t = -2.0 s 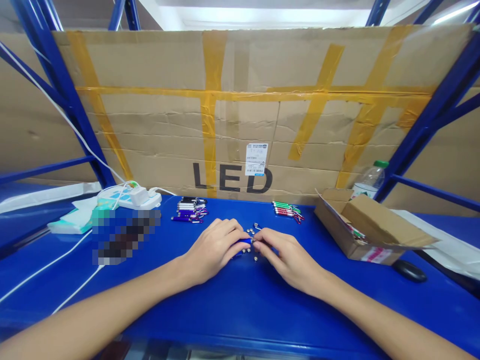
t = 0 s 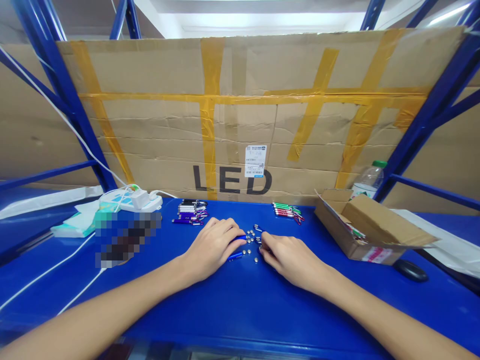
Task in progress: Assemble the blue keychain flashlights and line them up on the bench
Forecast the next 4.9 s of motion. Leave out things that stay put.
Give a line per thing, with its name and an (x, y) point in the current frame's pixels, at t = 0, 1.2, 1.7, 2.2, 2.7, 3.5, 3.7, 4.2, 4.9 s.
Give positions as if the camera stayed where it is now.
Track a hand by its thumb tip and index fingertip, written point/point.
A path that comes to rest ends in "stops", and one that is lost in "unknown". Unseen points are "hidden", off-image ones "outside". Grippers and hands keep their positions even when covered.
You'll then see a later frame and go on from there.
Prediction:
blue flashlight barrel: (240, 238) (242, 243) (242, 244) stops
left hand: (246, 240)/(245, 236) (248, 246)/(248, 241) (249, 247)/(249, 243) (250, 248)/(249, 243) (250, 250)/(250, 244) stops
right hand: (264, 249)/(267, 254) (269, 269)/(266, 264) (262, 257)/(262, 262) (264, 232)/(261, 239) (267, 227)/(267, 237) (265, 233)/(256, 231) (263, 232)/(260, 233) (260, 244)/(247, 240) (265, 237)/(254, 228)

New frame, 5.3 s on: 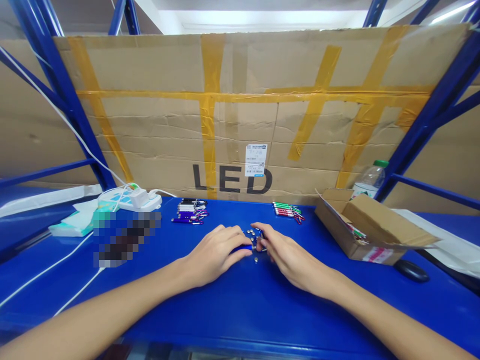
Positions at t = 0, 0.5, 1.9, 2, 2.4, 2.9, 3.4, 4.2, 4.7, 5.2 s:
blue flashlight barrel: (243, 247) (245, 249) (242, 238) (242, 244) (242, 275) (242, 280) stops
blue end cap with keychain clip: (261, 245) (256, 249) (255, 242) (255, 245) (263, 284) (265, 288) stops
blue flashlight barrel: hidden hidden (237, 256) (237, 255) (235, 253) (233, 250) (238, 245) (243, 247) (245, 257) (245, 251)
left hand: (251, 253)/(252, 246) (252, 256)/(253, 251) (248, 243)/(248, 238) (250, 249)/(249, 245) (254, 283)/(249, 277) (245, 251)/(238, 249) (245, 249)/(242, 246) (249, 254)/(250, 246) (249, 262)/(251, 256) (251, 259)/(251, 252)
right hand: (264, 243)/(250, 227) (257, 247)/(252, 249) (258, 246)/(247, 233) (259, 246)/(249, 240) (257, 258)/(256, 265) (260, 262)/(260, 267) (262, 264)/(265, 267) (261, 261)/(267, 265) (261, 259)/(268, 266) (259, 249)/(262, 255)

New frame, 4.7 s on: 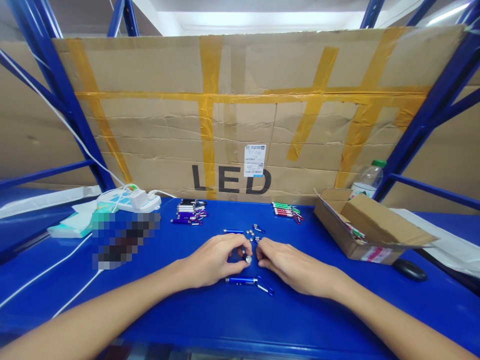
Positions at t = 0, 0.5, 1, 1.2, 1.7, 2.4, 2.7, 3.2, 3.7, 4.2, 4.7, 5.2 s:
blue flashlight barrel: (245, 257) (244, 251) (245, 248) (246, 248) (246, 248) (247, 249) (247, 249) (247, 253) (247, 254) (248, 255) (248, 255) (240, 240)
left hand: (248, 262)/(251, 256) (250, 260)/(250, 252) (250, 258)/(251, 251) (250, 258)/(251, 251) (250, 257)/(251, 253) (251, 259)/(250, 255) (252, 260)/(251, 256) (255, 263)/(251, 261) (253, 263)/(251, 259) (254, 265)/(253, 261) (254, 265)/(253, 260) (249, 247)/(247, 243)
right hand: (261, 259)/(268, 267) (258, 249)/(261, 255) (260, 241)/(261, 247) (259, 244)/(256, 248) (259, 245)/(251, 245) (261, 243)/(252, 244) (258, 246)/(255, 248) (258, 255)/(246, 250) (256, 255)/(250, 254) (254, 256)/(254, 258) (253, 258)/(256, 258) (257, 245)/(252, 244)

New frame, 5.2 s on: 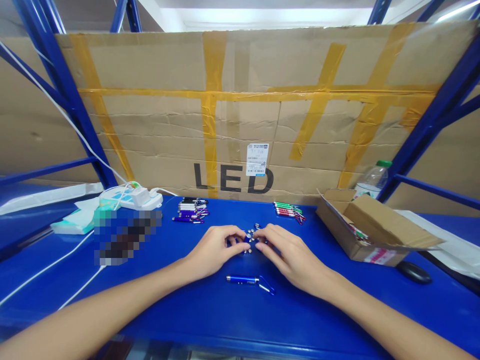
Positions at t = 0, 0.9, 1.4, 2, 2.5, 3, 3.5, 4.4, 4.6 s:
blue flashlight barrel: (241, 239) (237, 232) (249, 247) (252, 254) (250, 257) (247, 248) (249, 247) (238, 232) (238, 233)
left hand: (250, 246)/(249, 242) (246, 233)/(245, 230) (255, 256)/(254, 254) (256, 261)/(255, 258) (256, 263)/(254, 260) (252, 254)/(251, 248) (253, 254)/(252, 248) (245, 235)/(246, 229) (245, 236)/(246, 231)
right hand: (259, 245)/(253, 243) (258, 261)/(260, 264) (261, 244)/(263, 249) (254, 259)/(260, 256) (253, 265)/(262, 262) (258, 253)/(256, 251) (259, 249)/(255, 244) (258, 261)/(251, 263) (257, 264)/(259, 268)

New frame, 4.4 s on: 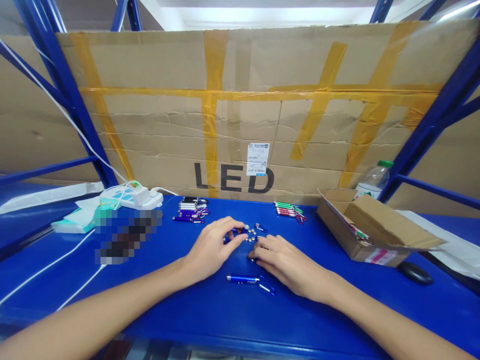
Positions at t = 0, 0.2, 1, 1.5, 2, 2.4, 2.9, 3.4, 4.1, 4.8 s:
blue flashlight barrel: (239, 232) (239, 232) (246, 244) (247, 250) (247, 249) (248, 247) stops
left hand: (245, 234)/(246, 229) (246, 236)/(247, 230) (250, 250)/(252, 246) (254, 258)/(252, 253) (253, 257)/(252, 251) (253, 253)/(252, 249) stops
right hand: (259, 260)/(251, 263) (258, 263)/(259, 268) (259, 248)/(259, 253) stops

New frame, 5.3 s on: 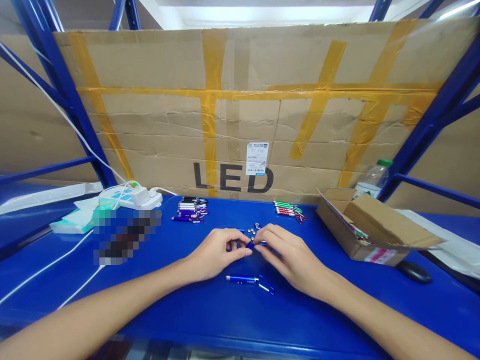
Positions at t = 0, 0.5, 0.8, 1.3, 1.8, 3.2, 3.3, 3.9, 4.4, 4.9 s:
blue flashlight barrel: (247, 245) (247, 245) (247, 243) (244, 246) (244, 245) (235, 232) (235, 228) (241, 239) (246, 242) (247, 244)
left hand: (252, 251)/(252, 248) (251, 250)/(252, 247) (251, 248)/(251, 245) (249, 242)/(252, 231) (249, 242)/(247, 234) (243, 230)/(243, 224) (240, 227)/(243, 221) (248, 244)/(249, 238) (251, 246)/(256, 242) (255, 240)/(245, 262)
right hand: (260, 247)/(255, 249) (259, 247)/(255, 249) (260, 245)/(254, 246) (262, 240)/(257, 243) (263, 239)/(259, 241) (268, 238)/(264, 243) (268, 242)/(261, 245) (264, 236)/(262, 242) (262, 240)/(259, 243) (263, 243)/(258, 248)

